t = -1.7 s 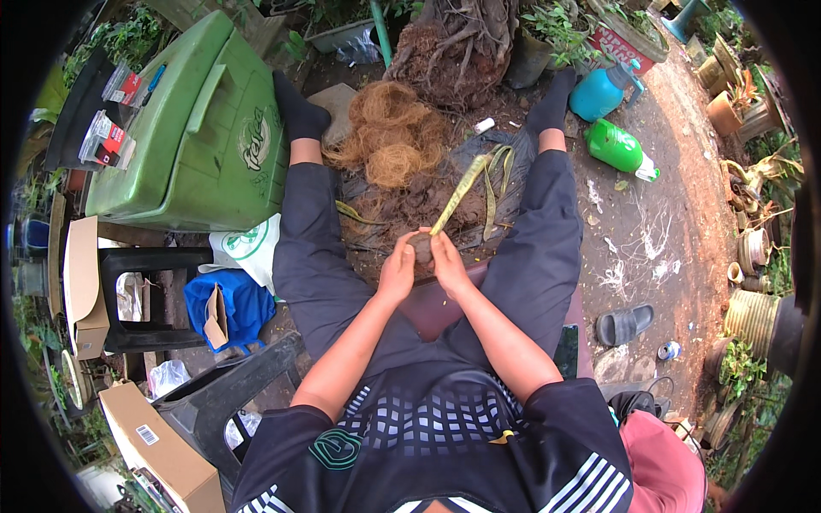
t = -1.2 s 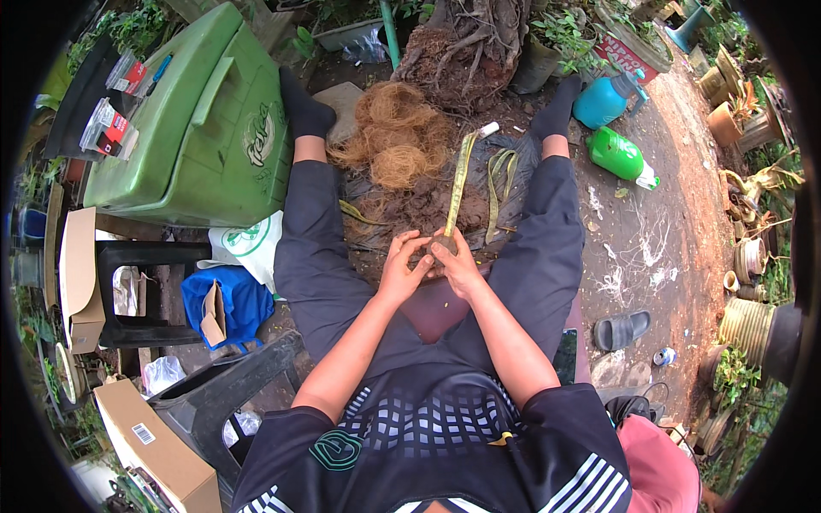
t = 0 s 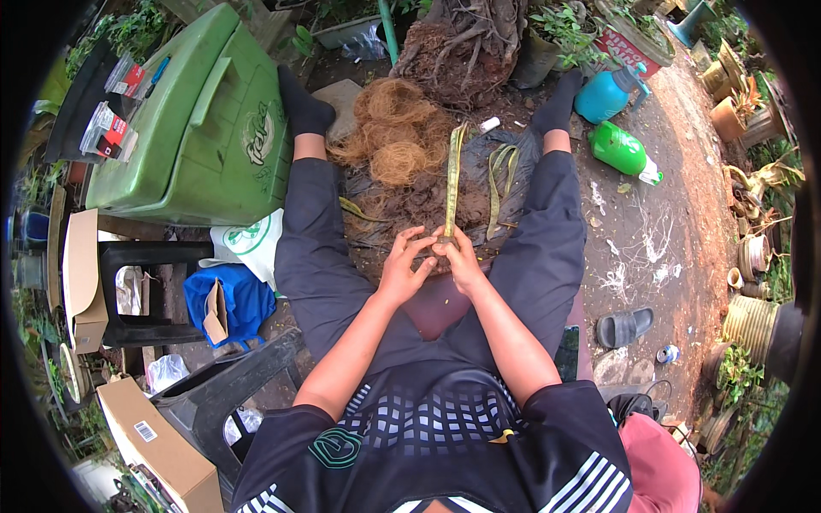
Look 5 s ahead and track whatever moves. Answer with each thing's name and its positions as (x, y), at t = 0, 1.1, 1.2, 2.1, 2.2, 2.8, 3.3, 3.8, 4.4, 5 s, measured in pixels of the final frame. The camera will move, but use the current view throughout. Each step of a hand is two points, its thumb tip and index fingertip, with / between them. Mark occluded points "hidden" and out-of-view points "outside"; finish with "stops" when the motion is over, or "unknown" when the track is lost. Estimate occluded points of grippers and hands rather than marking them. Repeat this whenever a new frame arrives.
soil ball with snake plant leaf: (448, 237) (445, 233) (447, 231) (446, 232) (447, 232) (450, 228) (442, 236) (424, 235) (404, 237) (386, 231)
left hand: (433, 261)/(432, 239) (421, 237)/(434, 230) (429, 243)/(437, 227) (425, 238)/(430, 226) (426, 238)/(433, 226) (418, 235)/(420, 222) (413, 233)/(423, 224) (437, 248)/(422, 223) (420, 239)/(413, 229) (393, 225)/(405, 231)
right hand: (436, 242)/(435, 232) (424, 246)/(429, 222) (429, 241)/(433, 220) (434, 236)/(435, 231) (434, 234)/(434, 229) (441, 229)/(443, 223) (441, 232)/(439, 227) (451, 223)/(435, 219) (479, 206)/(479, 200) (459, 216)/(462, 208)

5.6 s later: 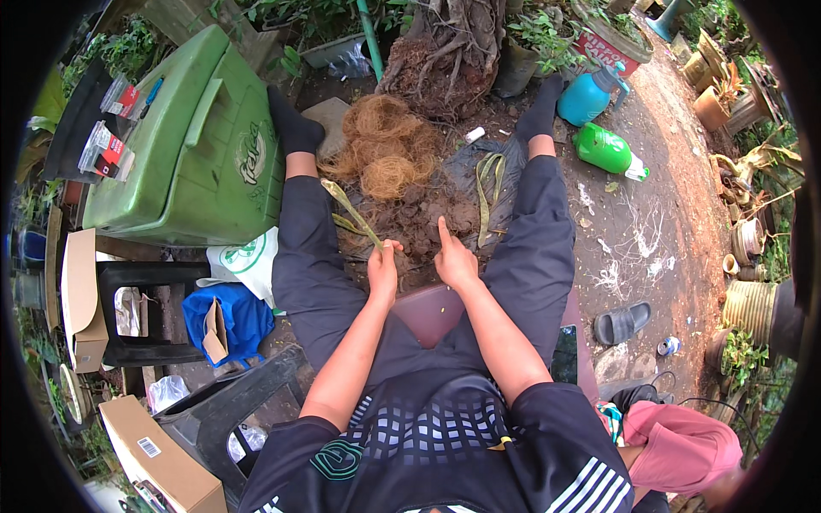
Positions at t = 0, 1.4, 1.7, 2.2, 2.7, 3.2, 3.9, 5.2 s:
left hand: (387, 241)/(398, 245) (391, 238)/(396, 244) (403, 243)/(405, 248) (411, 248)/(406, 252) (387, 236)/(384, 244) (405, 237)/(401, 231) (403, 241)/(404, 245) (413, 248)/(413, 242)
right hand: (444, 253)/(442, 219) (423, 252)/(426, 241) (436, 236)/(441, 232) (418, 243)/(416, 235) (427, 244)/(424, 237) (443, 236)/(438, 231) (439, 247)/(434, 235) (425, 247)/(421, 238)

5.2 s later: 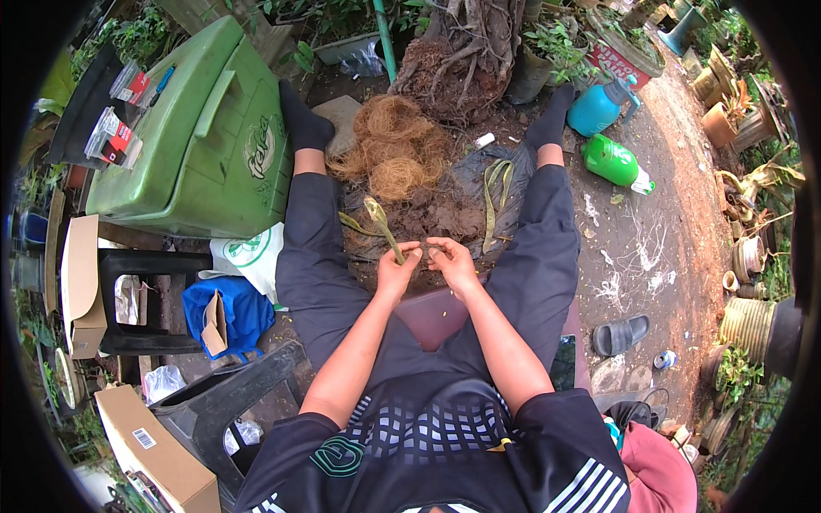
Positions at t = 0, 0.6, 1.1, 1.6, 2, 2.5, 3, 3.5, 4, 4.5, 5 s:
soil ball with snake plant leaf: (402, 258) (405, 258) (409, 261) (415, 262) (410, 260) (401, 259) (406, 258) (402, 259) (399, 262) (403, 265) (421, 255)
left hand: (418, 251)/(418, 245) (420, 253)/(419, 252) (422, 258)/(423, 263) (428, 262)/(424, 258) (426, 254)/(427, 254) (416, 252)/(416, 249) (420, 252)/(423, 262) (411, 243)/(415, 263) (371, 240)/(407, 255) (372, 246)/(413, 245) (410, 247)/(422, 247)
right hand: (430, 251)/(427, 241) (426, 253)/(423, 246) (428, 254)/(425, 249) (433, 248)/(431, 252) (433, 247)/(433, 239) (422, 252)/(425, 255) (428, 251)/(438, 263) (428, 246)/(430, 261) (421, 260)/(425, 270) (416, 269)/(416, 249) (425, 258)/(419, 245)

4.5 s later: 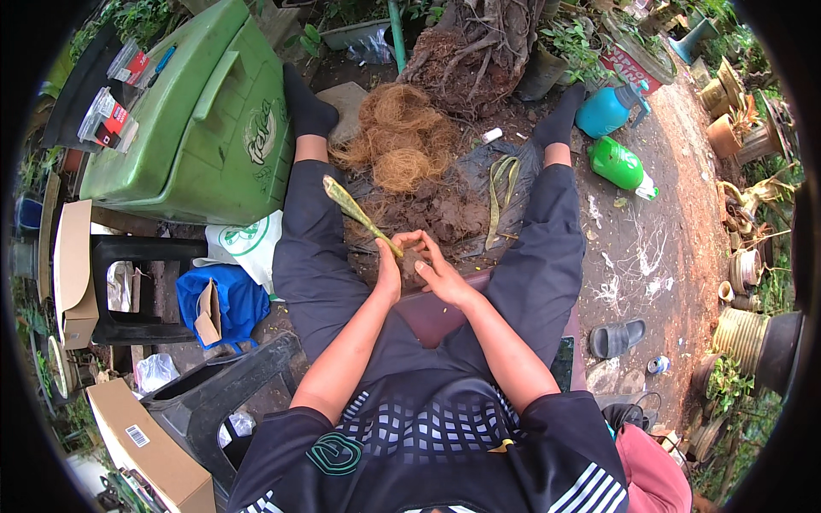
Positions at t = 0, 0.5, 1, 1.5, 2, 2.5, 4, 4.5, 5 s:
soil ball with snake plant leaf: (404, 259) (423, 249) (425, 252) (425, 255) (425, 259) (428, 253) (419, 254) stops
left hand: (374, 238)/(415, 238) (413, 240)/(424, 241) (416, 248)/(421, 243) (420, 253)/(422, 244) (421, 254)/(426, 246) (428, 255)/(424, 241) (415, 255)/(414, 249) (415, 257)/(413, 247) (409, 253)/(421, 244)
right hand: (418, 263)/(418, 242) (427, 253)/(421, 239) (419, 256)/(423, 241) (429, 252)/(427, 238) (429, 253)/(424, 243) (446, 244)/(427, 238) (429, 254)/(418, 247) stops

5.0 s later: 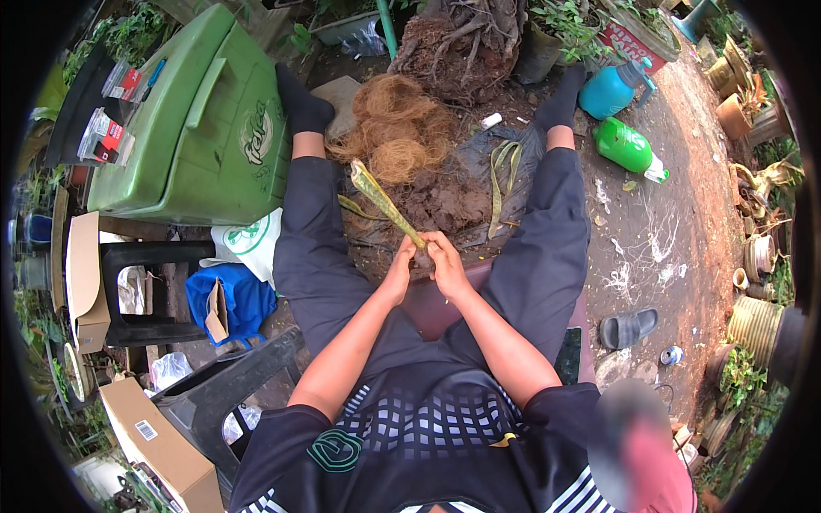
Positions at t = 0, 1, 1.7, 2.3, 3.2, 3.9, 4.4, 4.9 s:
soil ball with snake plant leaf: (422, 250) (427, 257) (439, 256) (429, 249) (415, 241) (420, 240) (405, 230) (405, 223)
left hand: (409, 245)/(422, 234) (418, 250)/(427, 236) (430, 246)/(443, 237) (423, 249)/(431, 236) (413, 245)/(417, 234) (429, 247)/(413, 233) (415, 240)/(392, 212) (387, 227)/(388, 204)
right hand: (430, 246)/(420, 241) (432, 252)/(422, 243) (444, 245)/(430, 240) (447, 232)/(424, 237) (421, 243)/(418, 230) (427, 243)/(427, 232) (424, 253)/(423, 218) (405, 232)/(420, 208)

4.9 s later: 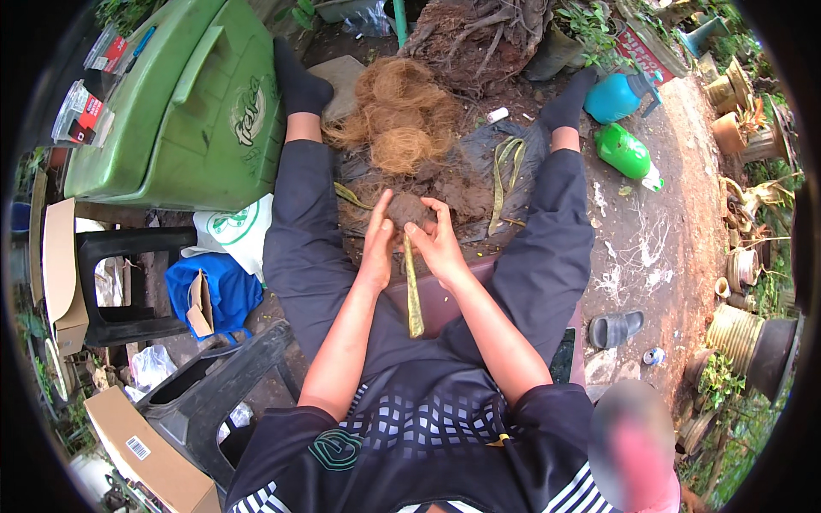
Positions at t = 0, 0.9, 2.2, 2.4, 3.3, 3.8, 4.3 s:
soil ball with snake plant leaf: (408, 217) (428, 243) (421, 254) (418, 252) (414, 254) (409, 254) (392, 246)
left hand: (390, 221)/(389, 195) (404, 225)/(422, 224) (411, 234)/(424, 232) (408, 234)/(418, 233) (386, 223)/(416, 240) (372, 223)/(409, 242) (348, 222)/(389, 231)
right hand: (409, 227)/(423, 202) (413, 243)/(424, 223) (434, 230)/(414, 230) (426, 231)/(413, 235) (432, 226)/(412, 257) (424, 230)/(410, 263) (429, 227)/(426, 236)

